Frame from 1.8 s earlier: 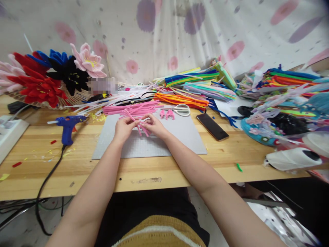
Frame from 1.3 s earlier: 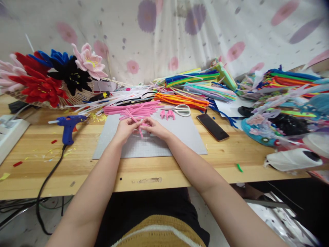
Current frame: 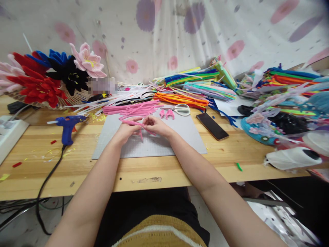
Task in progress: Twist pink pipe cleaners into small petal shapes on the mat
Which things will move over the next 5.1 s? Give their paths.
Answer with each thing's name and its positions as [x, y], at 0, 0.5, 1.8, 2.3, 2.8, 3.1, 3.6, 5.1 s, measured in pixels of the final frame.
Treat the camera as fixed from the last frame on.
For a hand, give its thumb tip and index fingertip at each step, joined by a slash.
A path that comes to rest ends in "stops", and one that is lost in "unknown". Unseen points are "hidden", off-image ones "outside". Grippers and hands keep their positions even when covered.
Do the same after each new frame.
left hand: [144, 126]/[144, 119] [141, 119]/[137, 119] [135, 113]/[133, 117] [135, 114]/[132, 118] [138, 115]/[135, 117] [139, 118]/[136, 119] [141, 119]/[138, 120] [143, 123]/[138, 124]
right hand: [141, 127]/[144, 125] [139, 128]/[144, 125] [136, 130]/[138, 135] [135, 130]/[139, 134] [137, 130]/[139, 134] [136, 128]/[138, 129] [141, 129]/[141, 127] [143, 122]/[145, 126]

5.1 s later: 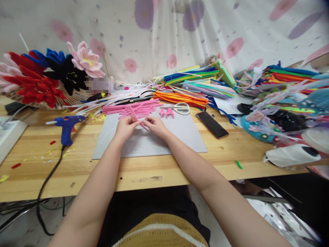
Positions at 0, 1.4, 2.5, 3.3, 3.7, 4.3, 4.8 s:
pink pipe cleaner petal: [140, 123] [139, 124] [141, 125] [147, 124] [143, 125] [138, 126] [137, 125]
left hand: [143, 122]/[137, 124] [140, 118]/[137, 120] [145, 120]/[143, 123] [150, 120]/[150, 124] [146, 121]/[147, 123] [141, 120]/[142, 121] [142, 122]/[141, 120]
right hand: [142, 121]/[145, 125] [140, 121]/[144, 125] [145, 114]/[146, 118] [147, 112]/[151, 115] [146, 113]/[149, 116] [143, 119]/[143, 118] [141, 118]/[145, 118]

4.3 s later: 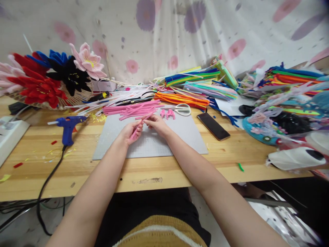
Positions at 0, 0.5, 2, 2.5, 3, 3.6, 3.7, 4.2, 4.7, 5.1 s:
pink pipe cleaner petal: [138, 127] [138, 126] [146, 125] [141, 127] [144, 127] [145, 124] [142, 126] [139, 126] [143, 123] [145, 121]
left hand: [142, 121]/[143, 122] [142, 123]/[141, 121] [146, 121]/[147, 123] [145, 122]/[145, 123] [147, 123]/[146, 126] [145, 123]/[146, 125] [143, 120]/[144, 123] [141, 117]/[140, 120] [135, 117]/[137, 117] [144, 122]/[145, 126]
right hand: [143, 120]/[144, 119] [141, 119]/[145, 119] [147, 114]/[151, 111] [144, 120]/[146, 121] [146, 121]/[150, 122] [145, 120]/[148, 123] [144, 119]/[145, 122] [137, 122]/[138, 127] [143, 123]/[145, 128] [146, 119]/[146, 124]

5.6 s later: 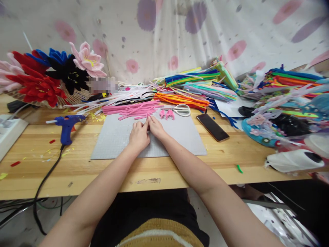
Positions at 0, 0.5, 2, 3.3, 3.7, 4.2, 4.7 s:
pink pipe cleaner petal: [148, 120] [142, 122] [140, 125] [142, 125] [148, 127] [147, 125] [148, 124]
left hand: [146, 133]/[149, 120] [141, 119]/[140, 121] [139, 120]/[137, 122] [146, 121]/[145, 124] [151, 126]/[151, 129] [151, 126]/[150, 129] [149, 124]/[149, 125]
right hand: [148, 117]/[147, 122] [140, 120]/[147, 128] [140, 124]/[141, 130] [142, 121]/[146, 125] [145, 120]/[149, 124] [142, 122]/[147, 125] [144, 119]/[148, 123]

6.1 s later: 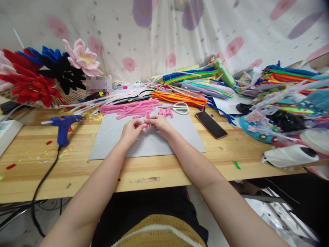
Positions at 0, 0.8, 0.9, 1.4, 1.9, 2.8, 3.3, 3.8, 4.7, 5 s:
left hand: [146, 125]/[143, 126] [147, 119]/[149, 126] [147, 119]/[149, 126] [144, 118]/[147, 125] [146, 120]/[142, 119] [142, 118]/[139, 121] [143, 118]/[141, 121] [144, 118]/[143, 122] [144, 121]/[143, 121] [143, 119]/[140, 122]

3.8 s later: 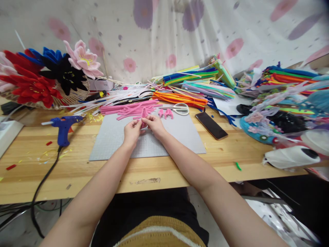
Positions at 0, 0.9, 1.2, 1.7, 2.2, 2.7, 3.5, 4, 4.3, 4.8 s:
left hand: [144, 118]/[143, 122] [144, 122]/[143, 122] [144, 120]/[141, 123] [149, 124]/[147, 123] [145, 122]/[140, 123] [140, 121]/[132, 116] [144, 127]/[140, 120] [146, 129]/[143, 126] [149, 129]/[142, 120] [146, 125]/[135, 119]
right hand: [140, 117]/[145, 122] [140, 118]/[145, 121] [141, 118]/[147, 121] [142, 120]/[147, 123] [142, 123]/[143, 124] stops

